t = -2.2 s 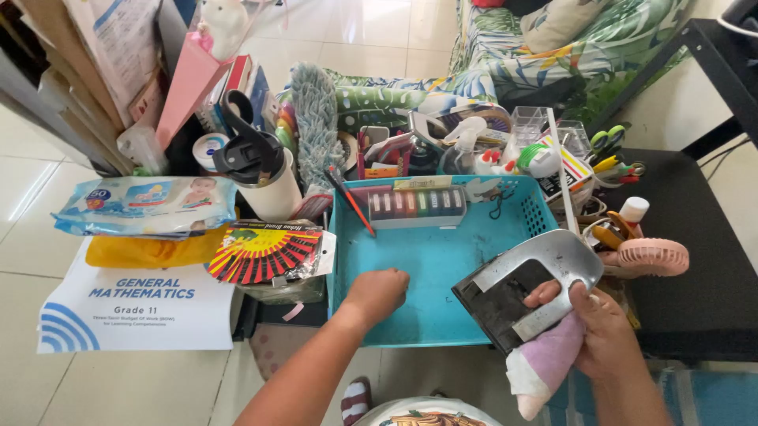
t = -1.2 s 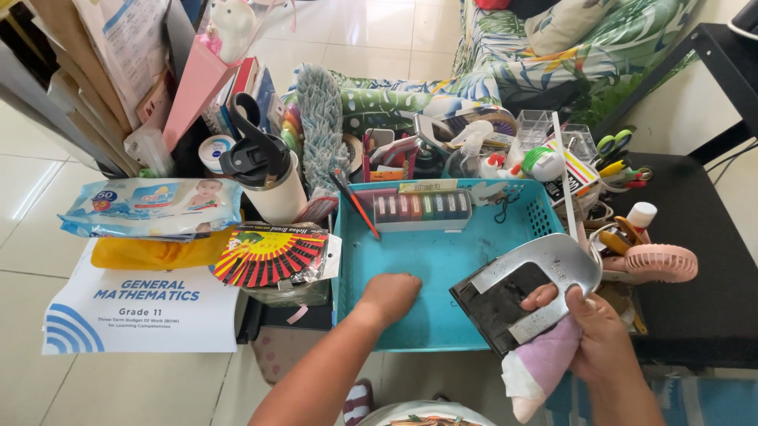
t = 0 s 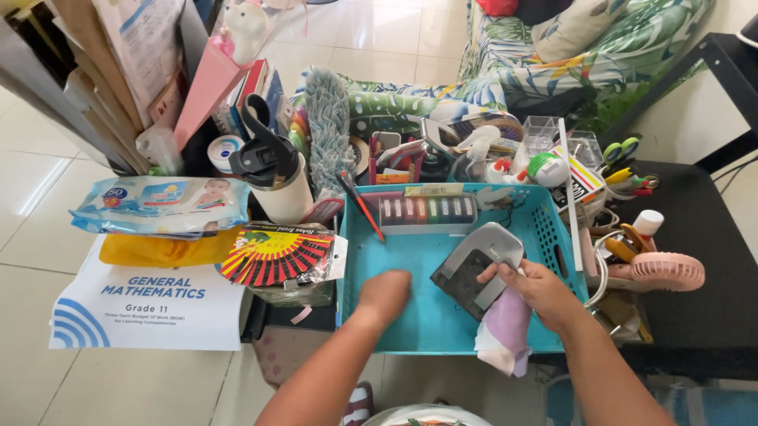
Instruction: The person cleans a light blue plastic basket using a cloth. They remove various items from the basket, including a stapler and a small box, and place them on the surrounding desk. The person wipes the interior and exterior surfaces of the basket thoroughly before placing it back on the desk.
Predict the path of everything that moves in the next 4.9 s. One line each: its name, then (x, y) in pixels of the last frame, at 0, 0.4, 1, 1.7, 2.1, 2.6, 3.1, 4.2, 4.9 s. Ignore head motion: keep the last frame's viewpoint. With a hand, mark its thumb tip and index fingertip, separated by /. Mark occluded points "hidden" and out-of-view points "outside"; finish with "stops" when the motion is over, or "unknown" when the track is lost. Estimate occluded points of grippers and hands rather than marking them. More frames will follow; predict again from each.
purple and white cloth: (505, 331) (511, 322) (521, 318) stops
red and yellow fan-pattern packet: (282, 256) (282, 256) (282, 256) (282, 256) (282, 256) (282, 256) (263, 256) (263, 248) (270, 249)
left hand: (402, 288)/(404, 289) (407, 295)/(423, 293) (406, 302)/(413, 301) (399, 297)/(394, 292) (406, 296)/(407, 293) (391, 275)/(394, 279) (263, 282)/(269, 284) (283, 285)/(271, 286) (282, 326)/(274, 291)
right hand: (502, 267)/(487, 278) (512, 269)/(506, 272) (461, 315)/(462, 306) (418, 310)/(418, 307) (420, 305)/(424, 298) (405, 281)/(410, 278) (311, 304)/(288, 265) (296, 259)/(289, 249) (302, 260)/(297, 252)

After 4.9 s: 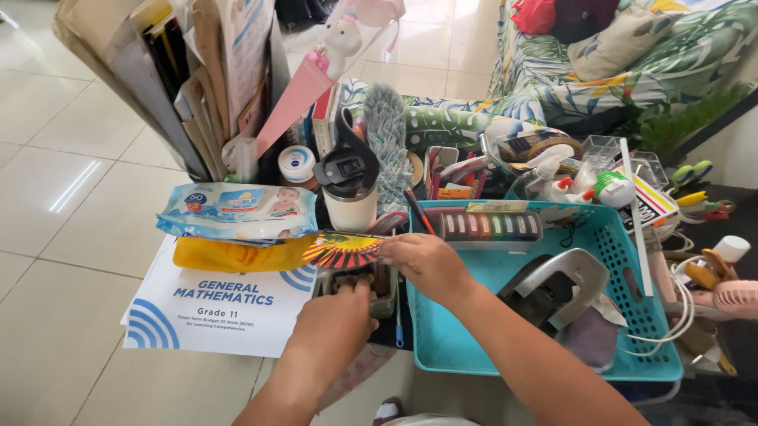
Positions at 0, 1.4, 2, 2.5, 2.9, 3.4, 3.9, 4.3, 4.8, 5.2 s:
silver and black hole punch: (557, 290) (535, 294) (534, 295) (536, 292) (536, 292) (538, 294) (540, 294) (555, 294) (657, 333) (703, 372)
purple and white cloth: (591, 337) (571, 348) (570, 349) (569, 346) (568, 345) (571, 347) (574, 347) (587, 348) (701, 413) outside
clear box of colored items: (490, 227) (490, 227) (490, 227) (501, 226) (495, 229) (498, 237) (501, 240) (504, 242) (575, 232) (717, 234)
red and black pencil: (420, 214) (414, 223) (445, 212) (455, 219) (448, 223) (452, 227) (453, 232) (444, 233) (561, 222) (698, 220)
red and yellow fan-pattern packet: (347, 250) (355, 265) stops
left hand: (371, 326)/(362, 291) (451, 237)/(412, 227) (453, 223)/(449, 213) (497, 256)/(490, 200) (477, 250)/(482, 210) (475, 245)/(483, 220) (475, 249)/(485, 226) (479, 264)/(490, 230) (549, 260)/(548, 215) (653, 265)/(670, 211)
right hand: (389, 261)/(384, 253) (557, 299)/(563, 286) (558, 301)/(561, 288) (559, 300)/(559, 288) (560, 299)/(560, 287) (562, 301)/(562, 288) (566, 301)/(562, 289) (589, 301)/(574, 292) (715, 350)/(689, 343) outside/(738, 391)

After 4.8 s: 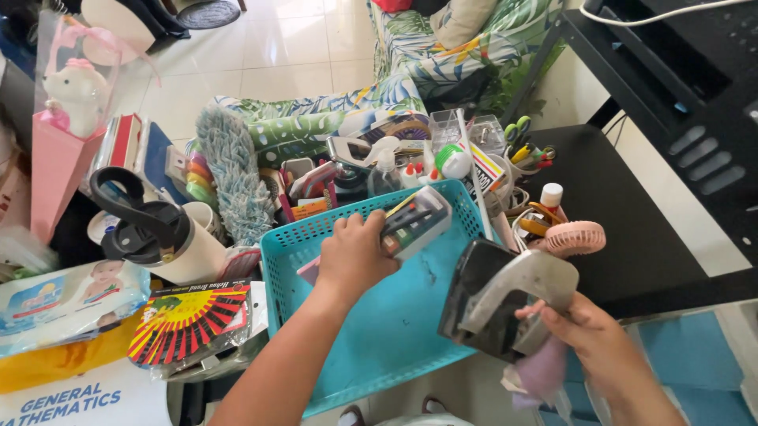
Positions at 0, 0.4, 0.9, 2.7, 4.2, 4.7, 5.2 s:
silver and black hole punch: (507, 301) (558, 324) (552, 335) hidden (621, 142) (630, 173) (638, 199)
purple and white cloth: (539, 374) (575, 405) (567, 413) hidden (611, 394) (591, 382) (573, 370)
clear box of colored items: (405, 228) (501, 209) (603, 187) (589, 263) (600, 262) stops
red and black pencil: (393, 220) (487, 198) hidden hidden hidden hidden hidden
left hand: (393, 260)/(382, 215) (467, 248)/(468, 193) (553, 207)/(577, 166) (614, 231)/(590, 215) (583, 151)/(587, 134) (639, 166)/(647, 160) (689, 180)/(683, 174)
right hand: (547, 308)/(531, 304) (600, 343)/(579, 336) (592, 358)/(575, 342) unknown

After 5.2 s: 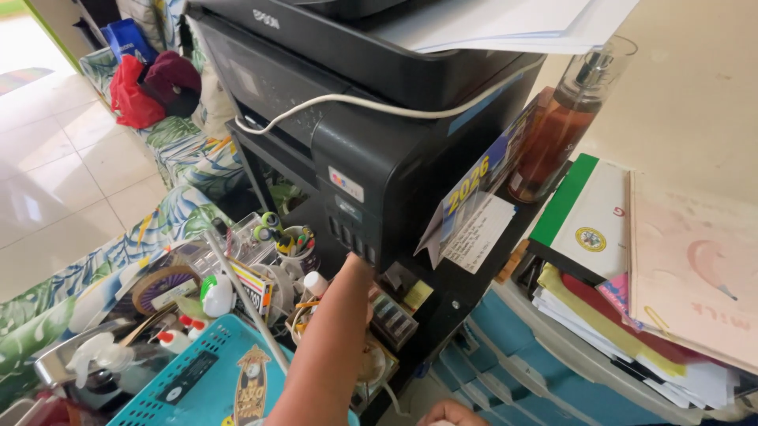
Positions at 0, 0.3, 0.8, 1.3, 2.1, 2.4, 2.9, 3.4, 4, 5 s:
purple and white cloth: outside outside outside outside outside (409, 381) (409, 413) (415, 417) (395, 421) outside
bee and wooden house ornaments: (250, 388) (250, 388) (250, 388) (264, 378) (245, 401) (248, 336) (261, 259) (326, 243) hidden hidden
white cable: (319, 382) (319, 382) (319, 382) (319, 382) (324, 361) (337, 332) (341, 338) (345, 346) (340, 352) (340, 352)
light blue plastic basket: (207, 391) (207, 391) (207, 391) (207, 391) (207, 391) (207, 391) (207, 391) (207, 391) (207, 391) outside
left hand: (413, 205)/(411, 198) (378, 230)/(370, 220) (261, 408)/(231, 390) (279, 394)/(250, 382) (250, 393)/(246, 386) (266, 342)/(255, 337) (272, 279)/(267, 272) (301, 269)/(282, 244) outside (176, 408)/(181, 403)
right hand: (430, 420)/(426, 416) (408, 409)/(400, 409) (332, 416)/(327, 418) (342, 417)/(340, 374) (336, 376)/(339, 353) (363, 348)/(376, 324) (370, 379)/(380, 347) (373, 384)/(373, 352) (365, 393)/(372, 348) outside

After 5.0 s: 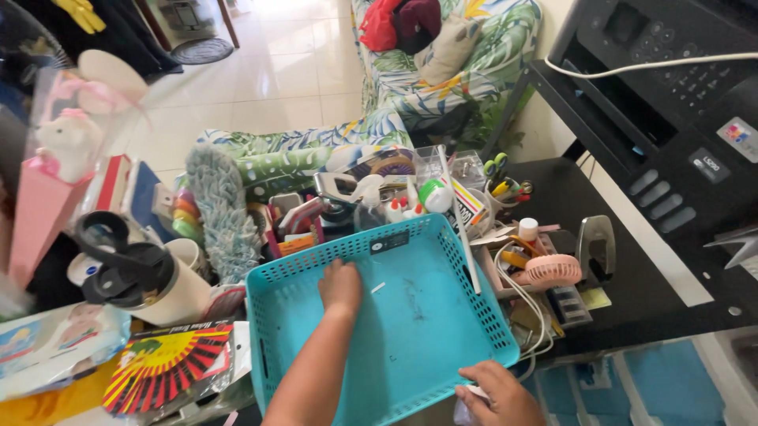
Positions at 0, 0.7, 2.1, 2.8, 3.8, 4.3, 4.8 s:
purple and white cloth: (467, 409) (469, 387) (454, 391) (473, 405) (474, 404) (473, 405) (451, 417)
left hand: (351, 273)/(352, 272) (366, 268)/(368, 269) (441, 339)/(441, 345) (369, 273)/(369, 270) (374, 272)/(374, 267) (370, 270)/(375, 269) (415, 373)/(415, 368)
right hand: (461, 391)/(464, 371) (453, 381)/(456, 363) (448, 343)/(445, 341) (476, 367)/(476, 366) (474, 370)/(474, 369) (475, 364)/(473, 365) (437, 391)/(427, 382)

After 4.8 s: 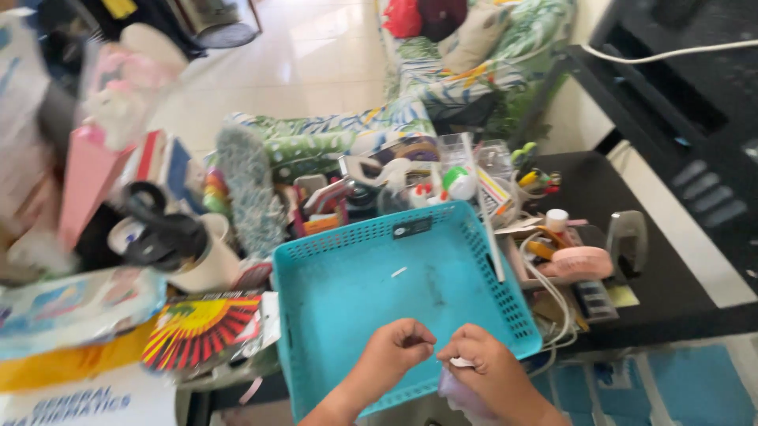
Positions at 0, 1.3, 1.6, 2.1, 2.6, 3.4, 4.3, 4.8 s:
purple and white cloth: (464, 393) outside outside (391, 401) (417, 386) (424, 371) (426, 380) (426, 369)
red and white Swan pin packet: (253, 278) (253, 278) (253, 278) (256, 258) (258, 239) (379, 307) (371, 308) (380, 303)
left hand: (430, 349)/(431, 345) (326, 413)/(310, 385) (326, 410)/(312, 378) (264, 271)/(264, 259) (265, 246)/(271, 247) (356, 315)/(324, 267) (361, 283)/(388, 273) (373, 287)/(377, 272)
right hand: (452, 368)/(443, 358) (340, 408)/(332, 404) (339, 406)/(329, 401) (370, 356)/(373, 356) (400, 349)/(402, 347) (416, 315)/(412, 308) (405, 356)/(398, 343) (412, 327)/(413, 319)

